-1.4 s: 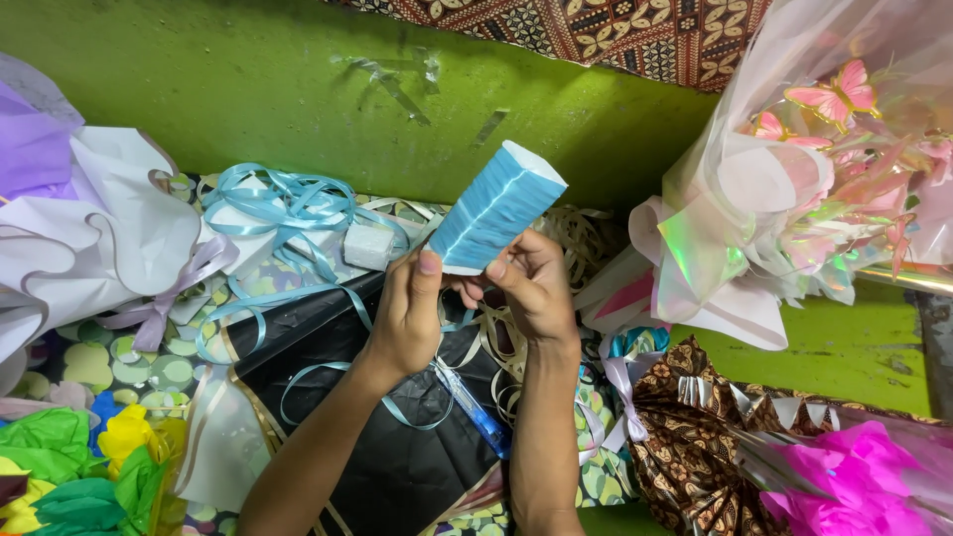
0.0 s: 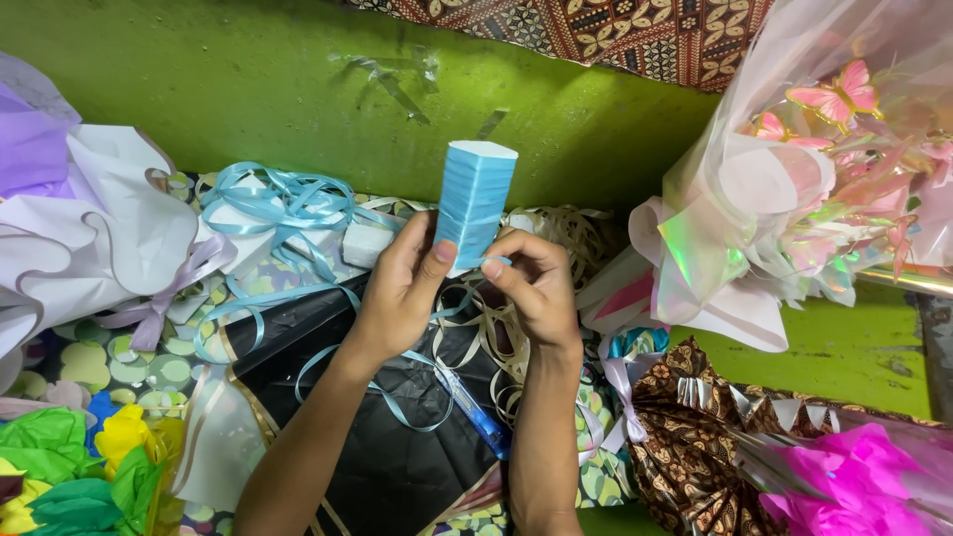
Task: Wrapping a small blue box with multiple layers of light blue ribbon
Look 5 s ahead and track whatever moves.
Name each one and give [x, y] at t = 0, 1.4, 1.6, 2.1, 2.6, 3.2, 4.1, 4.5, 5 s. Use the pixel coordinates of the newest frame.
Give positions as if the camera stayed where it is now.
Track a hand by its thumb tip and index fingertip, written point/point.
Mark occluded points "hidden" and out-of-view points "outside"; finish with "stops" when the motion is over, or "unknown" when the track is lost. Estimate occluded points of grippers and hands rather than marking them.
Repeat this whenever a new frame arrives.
foam block wrapped in light blue ribbon: [474, 205] [413, 200] [429, 208] [427, 209] [442, 218] [428, 218] [423, 220] [427, 214] [447, 209]
light blue ribbon strand: [494, 264] [469, 267] [480, 263] [464, 270] [486, 265] [484, 279] [458, 293] [460, 279] [466, 266]
left hand: [448, 239]/[470, 227] [423, 213]/[419, 200] [419, 221]/[427, 191] [428, 244]/[442, 207] [436, 235]/[456, 236] [467, 276]/[424, 191] [438, 261]/[420, 195] [437, 248]/[433, 208] [431, 219]/[458, 244]
right hand: [481, 259]/[483, 266] [453, 268]/[457, 262] [464, 262]/[473, 258] [468, 264]/[473, 263] [472, 264]/[481, 260] [453, 275]/[473, 269] [448, 292]/[448, 292] [449, 278]/[457, 280] [450, 259]/[458, 264]

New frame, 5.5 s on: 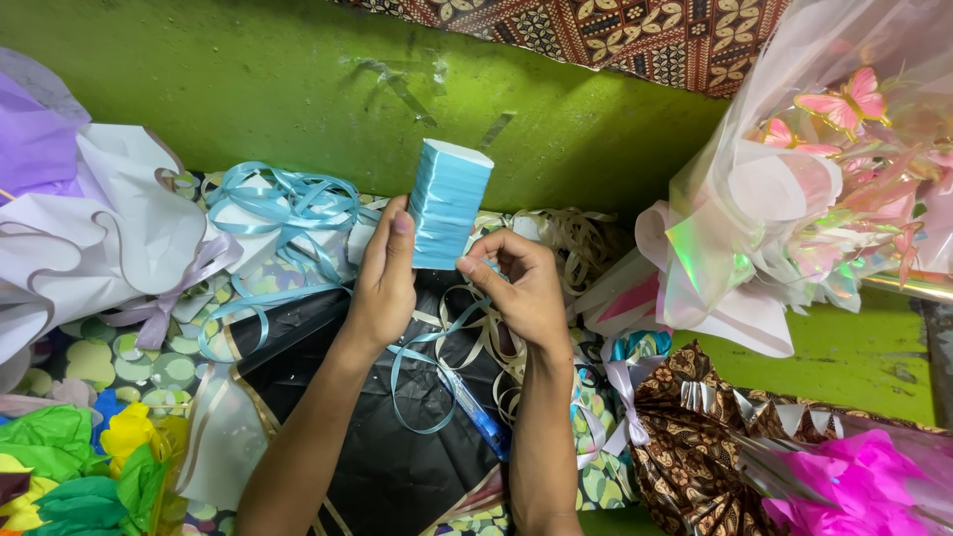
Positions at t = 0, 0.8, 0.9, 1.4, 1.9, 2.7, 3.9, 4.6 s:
foam block wrapped in light blue ribbon: [448, 205] [431, 216] [428, 215] [432, 211] [440, 212] [419, 220] [438, 222] [436, 232]
light blue ribbon strand: [476, 264] [462, 268] [457, 270] [470, 266] [478, 265] [464, 276] [475, 275] [479, 271]
left hand: [396, 213]/[433, 204] [441, 241]/[425, 209] [434, 234]/[433, 213] [412, 230]/[449, 213] [416, 228]/[453, 221] [445, 253]/[425, 213] [452, 257]/[449, 213] [409, 251]/[450, 208]
right hand: [456, 258]/[465, 257] [447, 263]/[457, 260] [448, 267]/[458, 264] [454, 263]/[466, 263] [464, 262]/[474, 263] [448, 276]/[458, 272] [457, 275]/[469, 271] [458, 268]/[469, 266]

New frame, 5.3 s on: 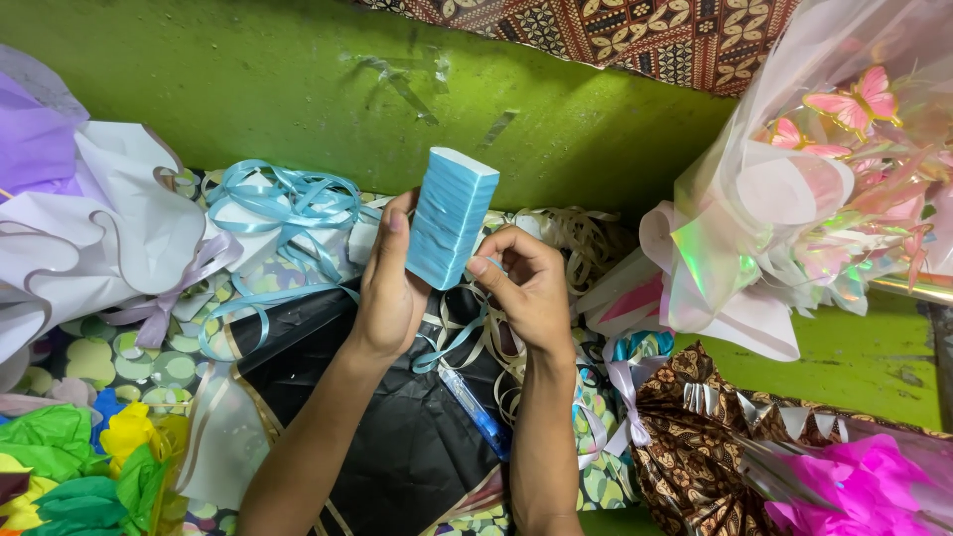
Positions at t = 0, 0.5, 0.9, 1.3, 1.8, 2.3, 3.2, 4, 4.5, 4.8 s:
foam block wrapped in light blue ribbon: [450, 217] [416, 206] [447, 208] [450, 223] [441, 216] [441, 217] [429, 223] [455, 221] [441, 238] [439, 240]
left hand: [400, 214]/[437, 196] [419, 219]/[427, 206] [405, 211]/[444, 219] [422, 222]/[447, 203] [437, 241]/[447, 210] [400, 216]/[452, 216] [453, 260]/[445, 222] [415, 233]/[453, 210] [461, 284]/[466, 250] [434, 283]/[448, 225]
right hand: [468, 258]/[476, 260] [470, 255]/[476, 258] [473, 249]/[483, 252] [465, 255]/[473, 255] [451, 259]/[458, 260] [470, 254]/[474, 256] [455, 261]/[460, 263] [483, 253]/[491, 255] [464, 274]/[474, 270] [463, 279]/[476, 274]

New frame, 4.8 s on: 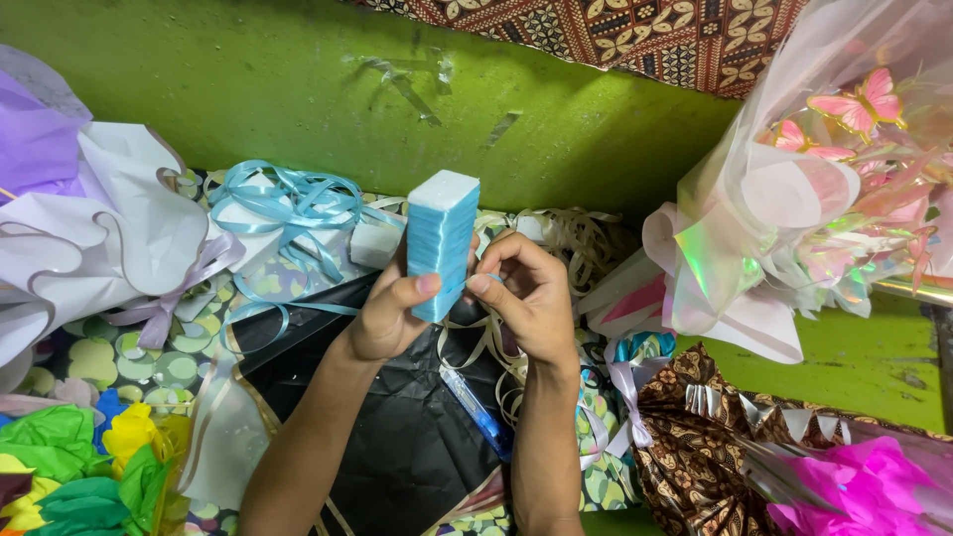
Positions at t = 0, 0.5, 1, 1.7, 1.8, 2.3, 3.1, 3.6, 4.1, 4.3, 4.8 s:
foam block wrapped in light blue ribbon: [441, 241] [471, 237] [466, 238] [487, 250] [489, 252] [486, 237] [495, 243] [484, 232] [476, 235] [471, 234] [469, 242]
light blue ribbon strand: [479, 280] [494, 279] [490, 290] [492, 290] [493, 292] [504, 283] [496, 280] [501, 276] [498, 283] [497, 278] [496, 290]
left hand: [436, 284]/[450, 226] [429, 253]/[465, 222] [489, 297]/[459, 216] [460, 273]/[496, 246] [456, 273]/[500, 250] [430, 242]/[478, 227] [459, 257]/[490, 231] [464, 254]/[488, 227] [443, 235]/[475, 219] [435, 233]/[470, 213] [486, 310]/[480, 228]
right hand: [465, 280]/[477, 275] [488, 273]/[501, 271] [476, 290]/[489, 282] [490, 289]/[505, 285] [488, 290]/[505, 285] [486, 286]/[498, 280] [483, 274]/[499, 270] [489, 275]/[500, 273] [501, 276]/[510, 278] [502, 274]/[510, 273] [491, 287]/[503, 284]

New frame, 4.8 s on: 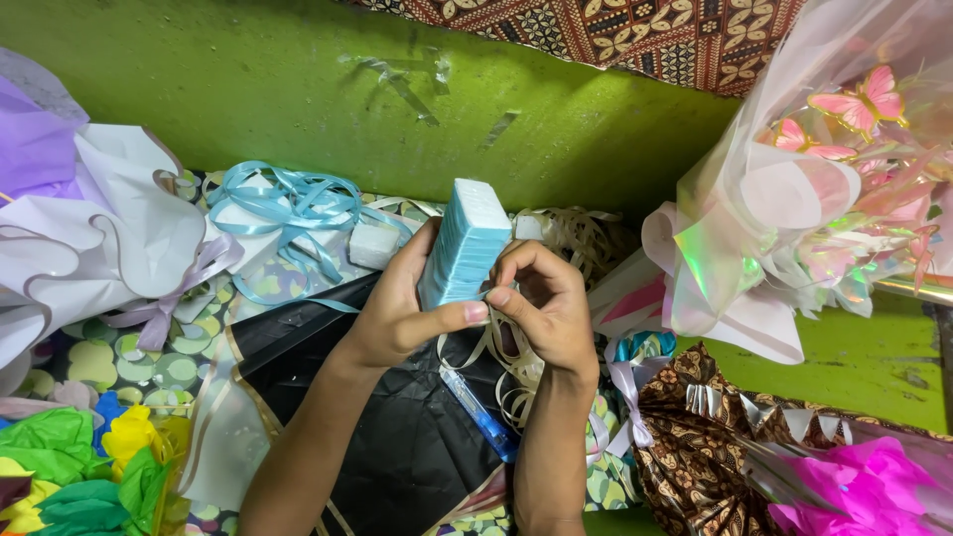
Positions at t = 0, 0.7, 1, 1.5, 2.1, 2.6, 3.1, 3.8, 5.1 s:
foam block wrapped in light blue ribbon: [466, 243] [476, 258] [475, 258] [490, 243] [470, 243] [475, 248] [466, 235] [479, 244] [479, 242]
light blue ribbon strand: [494, 290] [509, 283] [512, 278] [522, 271] [496, 279] [506, 273] [504, 272] [513, 268] [521, 268]
left hand: [484, 311]/[478, 228] [470, 310]/[503, 265] [462, 303]/[496, 247] [445, 262]/[490, 231] [478, 302]/[484, 241] [447, 271]/[492, 251] [441, 265]/[465, 211] [439, 251]/[480, 239] [434, 261]/[484, 249]
right hand: [489, 288]/[501, 285] [483, 282]/[498, 282] [505, 270]/[521, 271] [517, 260]/[515, 266] [490, 274]/[494, 275] [484, 270]/[491, 274] [512, 265]/[518, 273] [505, 259]/[507, 266] [508, 257]/[517, 264]

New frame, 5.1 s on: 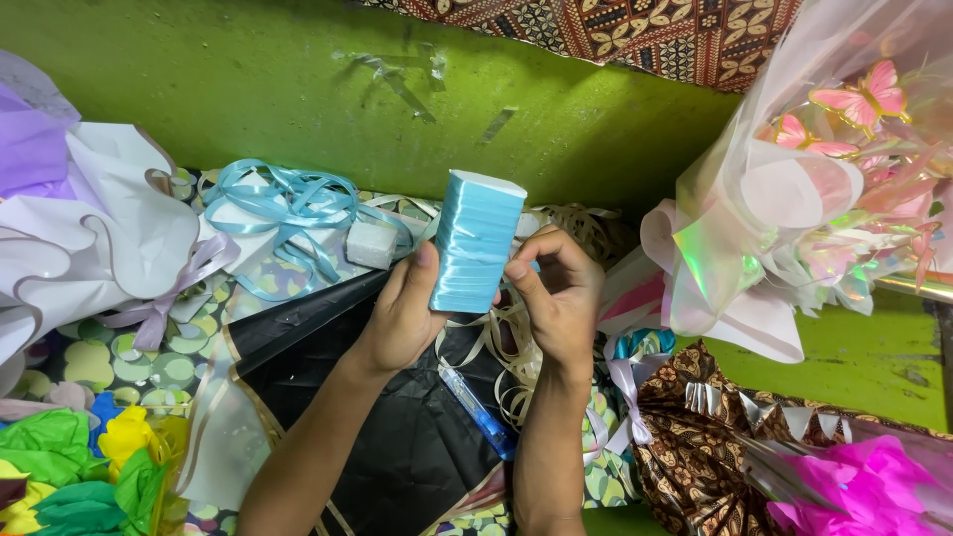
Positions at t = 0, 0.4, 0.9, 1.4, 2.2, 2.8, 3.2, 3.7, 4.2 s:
foam block wrapped in light blue ribbon: [476, 241] [478, 242] [475, 246] [474, 252] [452, 261] [459, 267] [461, 264] [478, 258] [473, 258]
light blue ribbon strand: [520, 266] [517, 270] [505, 273] [516, 269] [486, 299] [498, 293] [510, 286] [524, 273] [494, 276]
left hand: [431, 260]/[482, 247] [446, 254]/[481, 226] [485, 309]/[493, 230] [444, 282]/[484, 228] [453, 301]/[483, 222] [447, 298]/[487, 237] [434, 285]/[485, 242] [435, 244]/[481, 276] [438, 237]/[474, 222]
right hand: [507, 256]/[516, 263] [508, 260]/[513, 265] [491, 265]/[498, 268] [507, 261]/[513, 267] [475, 292]/[484, 293] [483, 282]/[489, 288] [484, 277]/[491, 283] [513, 258]/[518, 265] [478, 265]/[490, 272]

